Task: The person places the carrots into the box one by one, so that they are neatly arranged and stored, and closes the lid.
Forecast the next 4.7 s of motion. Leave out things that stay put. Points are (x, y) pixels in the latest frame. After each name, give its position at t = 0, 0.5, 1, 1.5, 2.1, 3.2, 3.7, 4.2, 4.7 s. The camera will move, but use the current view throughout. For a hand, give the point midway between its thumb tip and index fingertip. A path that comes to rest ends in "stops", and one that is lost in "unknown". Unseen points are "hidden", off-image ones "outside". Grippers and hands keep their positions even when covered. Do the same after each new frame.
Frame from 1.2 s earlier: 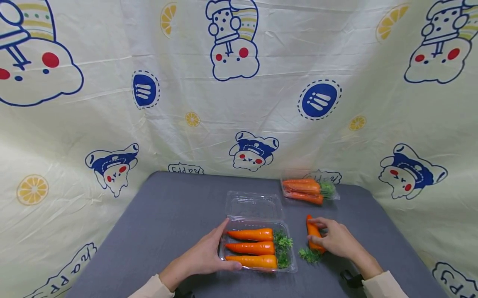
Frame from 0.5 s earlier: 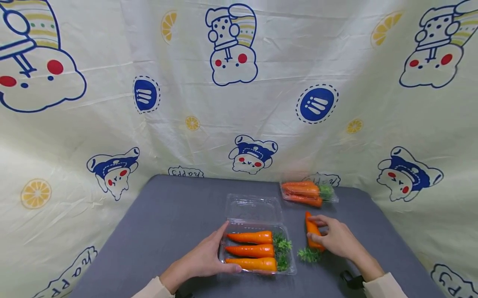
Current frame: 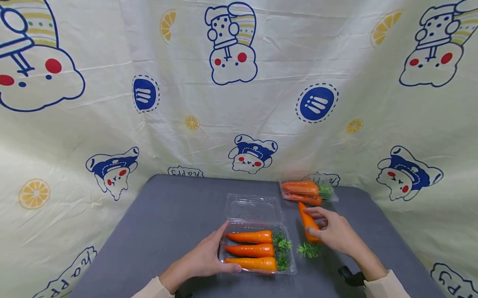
orange carrot with green leaves: (309, 224) (302, 220) (287, 218) (274, 220) (267, 226) (257, 247) (254, 250) stops
right hand: (311, 218) (304, 216) (288, 213) (277, 215) (272, 225) (267, 246) (266, 247) (265, 245) (271, 233)

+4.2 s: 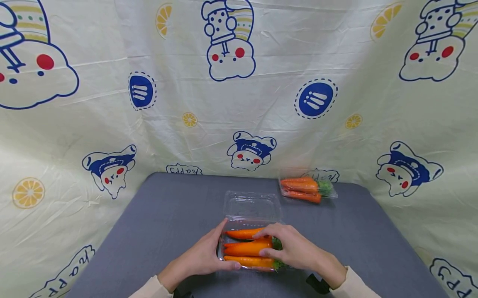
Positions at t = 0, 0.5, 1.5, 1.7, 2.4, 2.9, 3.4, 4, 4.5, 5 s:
left hand: (243, 238) (243, 238) (237, 228) (234, 223) (235, 218) (235, 217) (234, 220) (231, 229) (234, 238) (232, 245)
right hand: (264, 243) (270, 230) (293, 216) (295, 218) (291, 221) (294, 221) (294, 224) (298, 229) (300, 247) (301, 254)

